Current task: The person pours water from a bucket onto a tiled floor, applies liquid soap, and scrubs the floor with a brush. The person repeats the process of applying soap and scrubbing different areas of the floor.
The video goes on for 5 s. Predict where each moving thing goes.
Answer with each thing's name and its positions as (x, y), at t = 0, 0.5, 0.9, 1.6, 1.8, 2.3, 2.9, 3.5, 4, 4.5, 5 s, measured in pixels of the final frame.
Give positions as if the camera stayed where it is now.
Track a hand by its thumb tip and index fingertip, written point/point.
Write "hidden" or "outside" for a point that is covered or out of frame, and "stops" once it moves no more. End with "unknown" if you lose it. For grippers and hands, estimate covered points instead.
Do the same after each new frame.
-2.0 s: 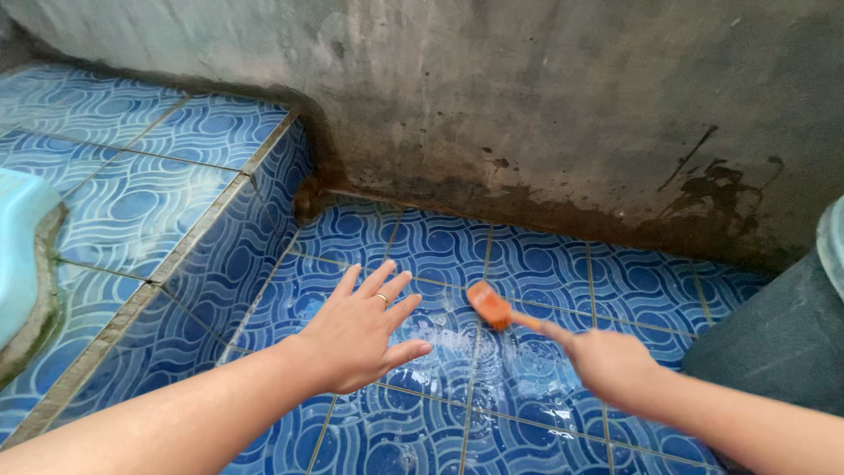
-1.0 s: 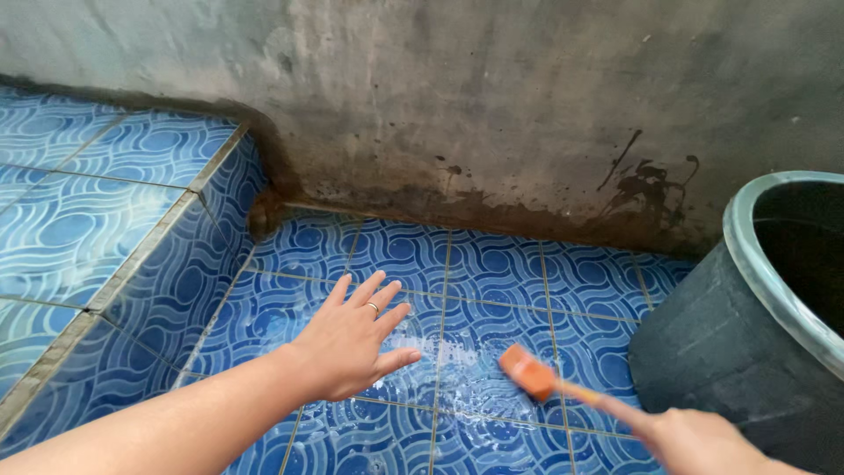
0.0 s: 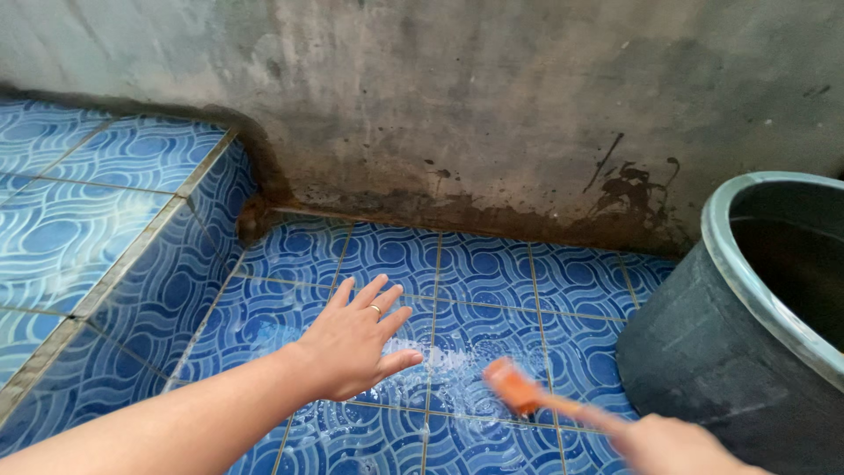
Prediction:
orange long-handled scrub brush: (599, 420) (620, 383) (630, 446) (621, 407) (629, 356) (630, 356) (623, 350) (568, 328) (509, 324) (429, 325) (415, 340)
left hand: (416, 357)/(403, 309) (416, 361)/(404, 312) (424, 359)/(409, 311) (422, 360)/(409, 311) (423, 359)/(412, 309) (426, 363)/(414, 314) (424, 360)/(412, 312) (410, 369)/(404, 307) (187, 340)/(176, 292) outside (163, 466)/(156, 452)
right hand: (622, 452)/(583, 411) (632, 401)/(613, 376) (654, 474)/(622, 439) (646, 428)/(606, 391) (650, 377)/(618, 351) (645, 372)/(624, 353) (625, 357)/(603, 339) (565, 337)/(566, 338) (518, 335)/(520, 324) (434, 345)/(440, 328) (450, 349)/(449, 354)

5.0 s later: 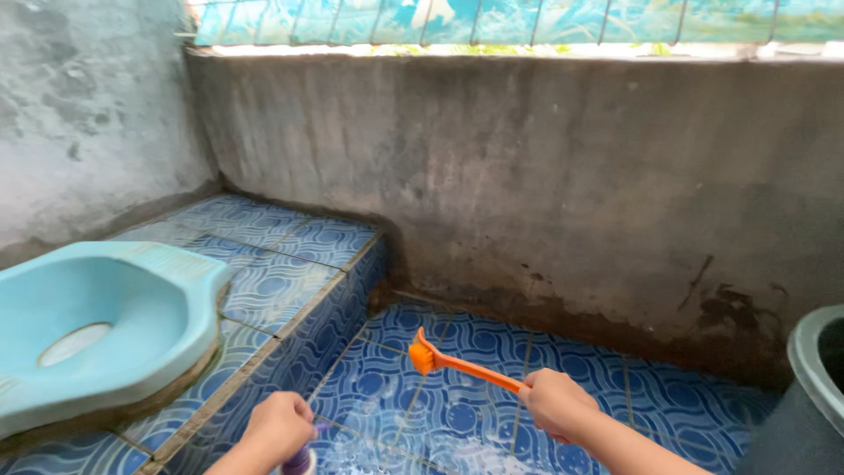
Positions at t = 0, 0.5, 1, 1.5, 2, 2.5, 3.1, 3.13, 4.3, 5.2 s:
orange long-handled scrub brush: (497, 379) (501, 416) (474, 426) (462, 421) (461, 423) (467, 412) (469, 410) (471, 410) (433, 415) (473, 376)
white soap bottle with purple pump: (299, 463) (400, 400) (396, 394) (394, 394) (395, 393) (395, 393) (396, 391) (395, 392) outside outside
left hand: (309, 433)/(306, 423) (398, 358)/(398, 351) (391, 350)/(390, 350) (391, 350)/(391, 351) (392, 347)/(392, 350) (397, 350)/(392, 353) (398, 350)/(391, 354) (398, 348)/(390, 353) (220, 437)/(214, 414) (335, 352)/(333, 327)
right hand: (525, 389)/(523, 397) (524, 435)/(515, 445) (491, 440)/(482, 455) (476, 437)/(467, 448) (473, 437)/(465, 449) (480, 424)/(471, 436) (479, 425)/(472, 433) (482, 423)/(476, 430) (432, 425)/(418, 413) (494, 389)/(464, 371)

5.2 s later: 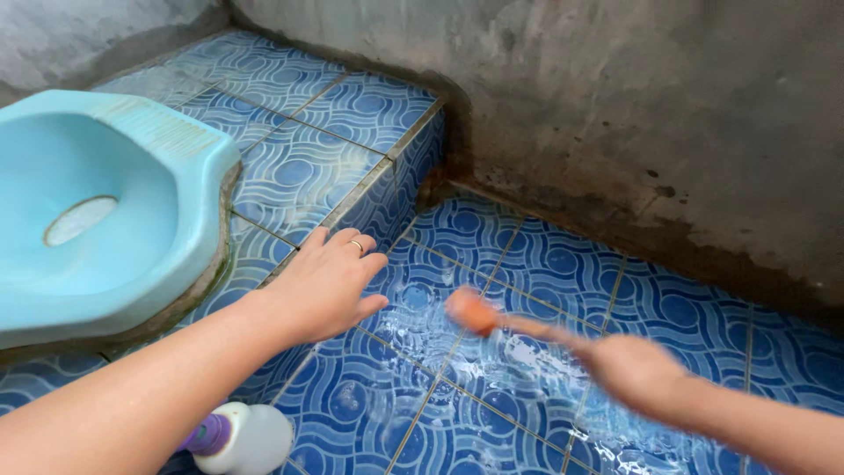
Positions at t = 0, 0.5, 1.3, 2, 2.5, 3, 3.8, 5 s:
orange long-handled scrub brush: (564, 338) (587, 337) (606, 318) (608, 311) (602, 290) (605, 298) (578, 272) (592, 269)
left hand: (381, 304)/(378, 266) (383, 309)/(383, 268) (398, 305)/(397, 260) (396, 311)/(397, 266) (386, 317)/(392, 271) (374, 317)/(382, 272) (369, 319)/(371, 274) (346, 333)/(350, 289)
right hand: (594, 363)/(550, 327) (602, 359)/(570, 324) (606, 338)/(587, 309) (614, 331)/(585, 299) (605, 306)/(585, 281) (605, 313)/(586, 289) (586, 288)/(565, 267) (594, 284)/(582, 262)

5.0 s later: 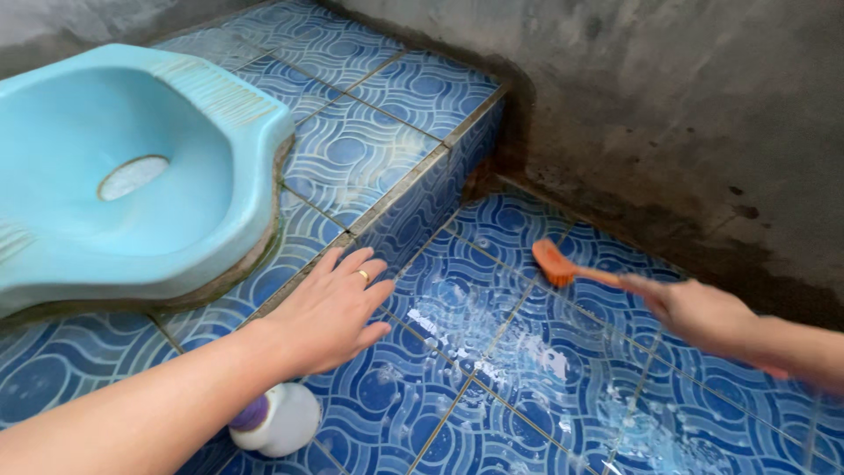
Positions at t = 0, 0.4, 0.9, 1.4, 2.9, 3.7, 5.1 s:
orange long-handled scrub brush: (638, 286) (616, 343) (561, 373) (527, 398) (532, 267) (465, 341) (478, 260)
left hand: (383, 331)/(389, 286) (387, 330)/(395, 283) (387, 326)/(395, 279) (373, 332)/(373, 280) (347, 304)/(342, 255) (327, 311)/(324, 262) (333, 295)/(333, 252)
right hand: (639, 303)/(626, 278) (631, 370)/(605, 332) (574, 399)/(540, 365) (539, 415)/(506, 378) (524, 286)/(509, 263) (460, 348)/(458, 319) (477, 261)/(474, 258)

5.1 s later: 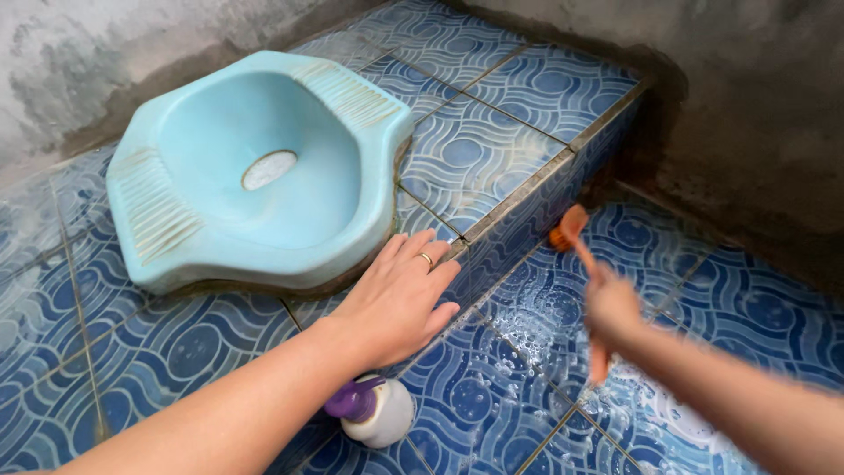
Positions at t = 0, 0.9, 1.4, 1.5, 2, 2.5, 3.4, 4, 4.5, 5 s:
orange long-handled scrub brush: (595, 277) (660, 277) (613, 348) (650, 303) (624, 336) (597, 361) (691, 368) (652, 427) (696, 429) (652, 400)
left hand: (454, 308)/(456, 263) (479, 313)/(483, 272) (481, 319)/(485, 279) (482, 323)/(486, 282) (483, 325)/(487, 284) (492, 325)/(495, 284) (508, 334)/(513, 293) (513, 328)/(518, 287) (501, 331)/(506, 288) (475, 345)/(480, 304)
right hand: (594, 279)/(589, 274) (671, 288)/(643, 259) (635, 361)/(587, 325) (665, 321)/(625, 285) (659, 364)/(604, 319) (627, 384)/(573, 341) (694, 399)/(663, 361) (678, 442)/(630, 392) (727, 463)/(659, 396) (684, 423)/(617, 365)

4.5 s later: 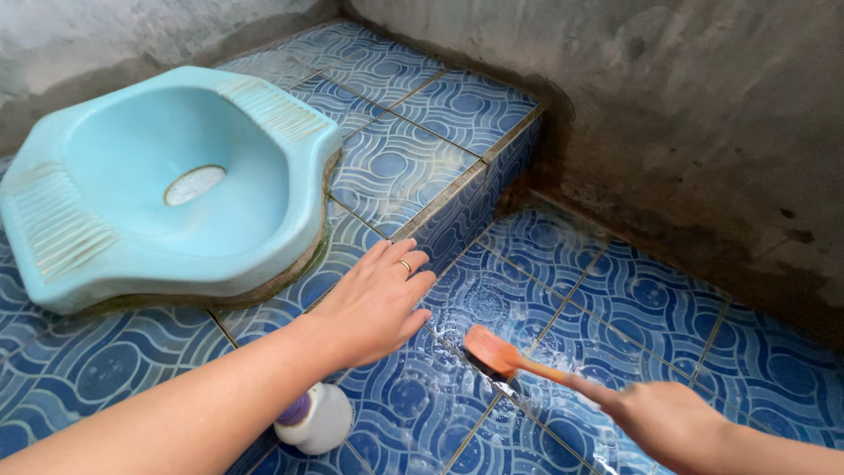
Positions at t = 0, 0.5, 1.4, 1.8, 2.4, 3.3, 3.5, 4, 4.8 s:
orange long-handled scrub brush: (595, 392) (560, 372) (572, 377) (595, 402) (570, 396) (614, 294) (567, 257) (543, 232) (508, 283)
left hand: (423, 317)/(427, 279) (400, 333)/(404, 296) (393, 333)/(399, 294) (400, 329)/(404, 289) (446, 317)/(442, 254) (442, 293)/(436, 240) (441, 282)/(433, 232) (407, 272)/(400, 224) (400, 257)/(394, 213)
right hand: (619, 416)/(566, 369) (585, 388)/(531, 346) (605, 396)/(545, 354) (622, 425)/(564, 379) (599, 416)/(539, 370) (619, 310)/(593, 283) (571, 272)/(549, 252) (551, 248)/(527, 223) (503, 292)/(509, 269)

